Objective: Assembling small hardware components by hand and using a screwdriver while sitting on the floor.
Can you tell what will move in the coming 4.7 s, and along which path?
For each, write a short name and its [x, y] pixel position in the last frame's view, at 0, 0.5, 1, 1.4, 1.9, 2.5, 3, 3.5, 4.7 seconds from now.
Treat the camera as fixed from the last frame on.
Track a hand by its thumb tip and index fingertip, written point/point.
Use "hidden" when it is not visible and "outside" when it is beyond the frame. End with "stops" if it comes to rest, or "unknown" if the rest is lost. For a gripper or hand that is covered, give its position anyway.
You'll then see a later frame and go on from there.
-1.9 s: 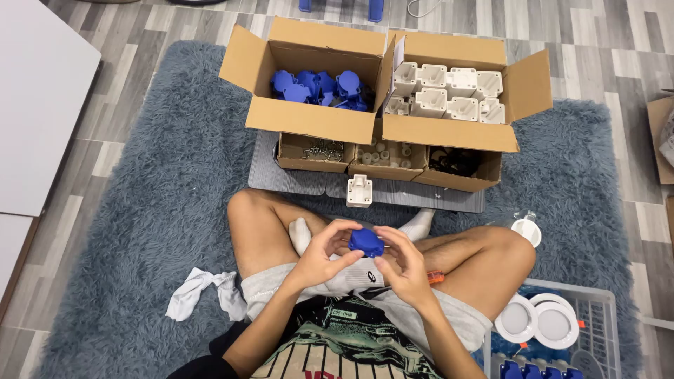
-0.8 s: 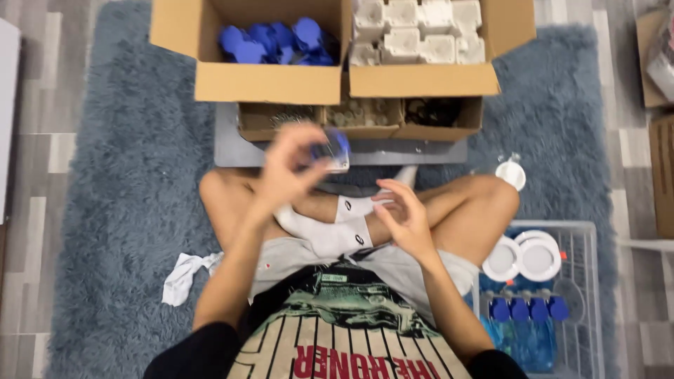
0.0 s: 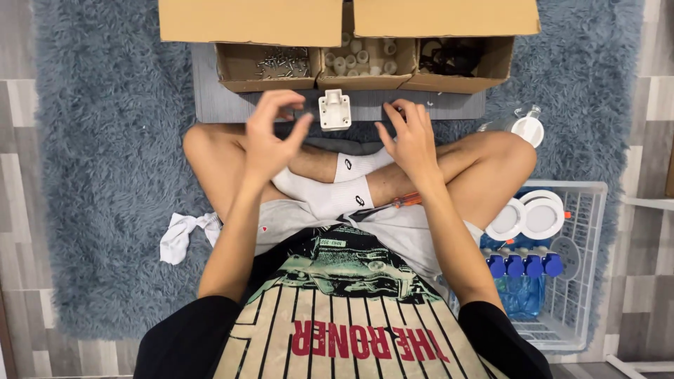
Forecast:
blue socket cover with flip lid: [291, 37] outside stops
white plastic socket housing: [334, 111] [338, 114] [342, 119] [345, 118] [348, 118] [345, 118] [343, 124] stops
left hand: [310, 114]/[303, 98] [342, 137]/[326, 93] [358, 138]/[338, 99] [361, 134]/[338, 106] [366, 140]/[341, 94] [361, 133]/[345, 98] [355, 138]/[343, 103] [359, 141]/[343, 105] [360, 149]/[345, 102]
right hand: [376, 121]/[384, 105] [370, 114]/[367, 113] [342, 116]/[335, 115] [340, 120]/[334, 117] [348, 120]/[343, 115] [347, 130]/[342, 127] [341, 135]/[336, 136] [343, 136]/[338, 137] [341, 133]/[333, 133]

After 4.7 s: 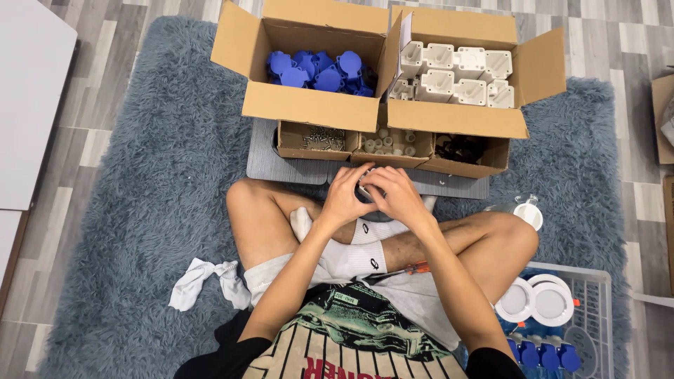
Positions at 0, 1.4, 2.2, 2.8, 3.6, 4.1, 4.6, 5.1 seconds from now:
right hand: [368, 187]/[361, 186] [369, 185]/[363, 185] [370, 188]/[365, 188] [372, 188]/[367, 188] [390, 181]/[389, 177] [376, 177]/[372, 175] [371, 178]/[369, 175] [371, 181]/[368, 178]

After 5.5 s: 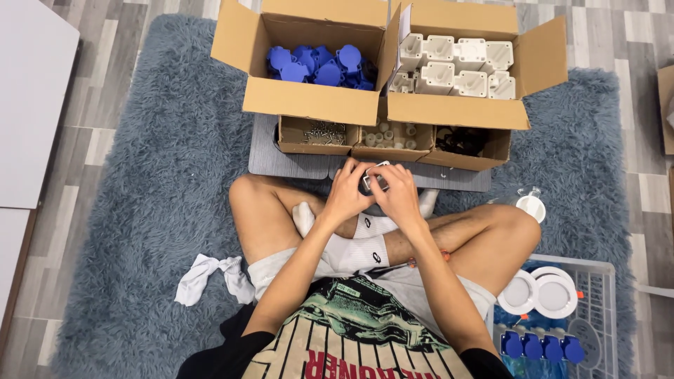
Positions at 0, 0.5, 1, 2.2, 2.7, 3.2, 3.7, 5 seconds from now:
right hand: [371, 177]/[367, 175] [371, 178]/[368, 176] [375, 176]/[371, 174] [412, 170]/[412, 164] [393, 170]/[388, 169] [381, 169]/[375, 166] stops

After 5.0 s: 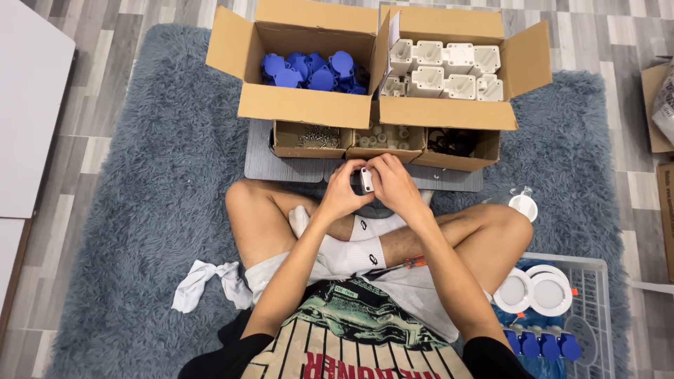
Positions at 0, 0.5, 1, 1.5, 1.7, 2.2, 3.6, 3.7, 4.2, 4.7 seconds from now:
white plastic socket housing: [369, 180] [368, 179] [369, 179] [374, 176] [374, 175] [371, 176] [369, 207] [372, 204] [368, 207] [368, 209]
left hand: [375, 197]/[367, 164] [375, 197]/[367, 164] [376, 196]/[367, 163] [376, 193]/[369, 162] [376, 193]/[369, 162] [375, 195]/[373, 163] [369, 219]/[370, 191] [372, 223]/[374, 197] [365, 220]/[367, 191] [362, 217]/[366, 193]
right hand: [373, 170]/[368, 169] [373, 170]/[368, 169] [373, 171]/[368, 169] [387, 180]/[381, 178] [387, 183]/[381, 184] [398, 175]/[392, 173] [372, 233]/[382, 185] [383, 221]/[385, 186] [379, 227]/[379, 196] [376, 228]/[380, 193]

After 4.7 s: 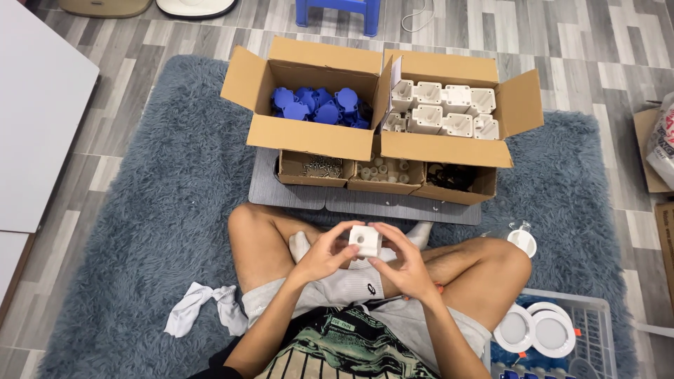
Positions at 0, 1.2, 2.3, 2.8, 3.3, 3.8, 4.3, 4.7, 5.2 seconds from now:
white plastic socket housing: [364, 241] [421, 138] [400, 112] [396, 117] stops
assembled white socket with blue lid: [510, 375] [510, 375] [510, 375] [510, 375] [510, 375] [510, 375] [510, 375] outside [574, 329]
left hand: [356, 248]/[361, 224] [318, 221]/[313, 206] [311, 232]/[311, 222] [321, 239]/[316, 225] [385, 265]/[379, 244] [388, 270]/[367, 250] [377, 268]/[366, 262] [381, 267]/[370, 263] [386, 267]/[383, 252]
right hand: [370, 260]/[374, 226] [420, 151]/[439, 130] [402, 121]/[404, 115] [531, 263]/[540, 252] [518, 371]/outside [541, 375]/outside [532, 374]/outside [505, 376]/outside [574, 332]/[586, 317]

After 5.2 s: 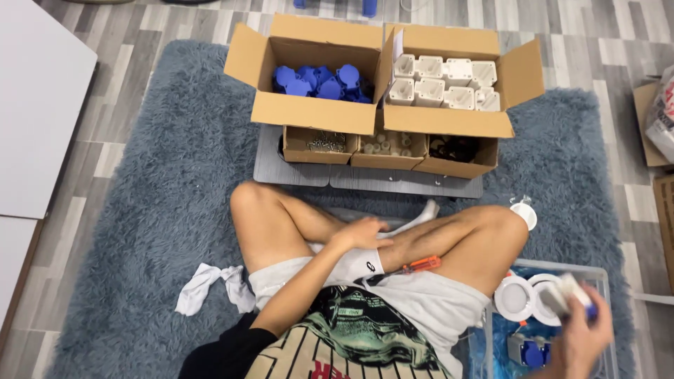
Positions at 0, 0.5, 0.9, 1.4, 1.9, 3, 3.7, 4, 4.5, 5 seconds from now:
assembled white socket with blue lid: [573, 300] [376, 200] [360, 183] [360, 180] [360, 183] stops
left hand: [390, 243]/[386, 229] [378, 206]/[381, 184] [363, 191]/[362, 168] [355, 181]/[361, 168] [359, 178]/[356, 174] [365, 175]/[350, 175] [359, 178]/[357, 169] [366, 176]/[349, 175] [360, 176]/[362, 169] [383, 242]/[400, 229]
right hand: [574, 301]/[586, 287] [368, 215]/[378, 182] [378, 198]/[388, 172] [397, 191]/[406, 176] [368, 193]/[379, 171] [353, 195]/[365, 167] stops

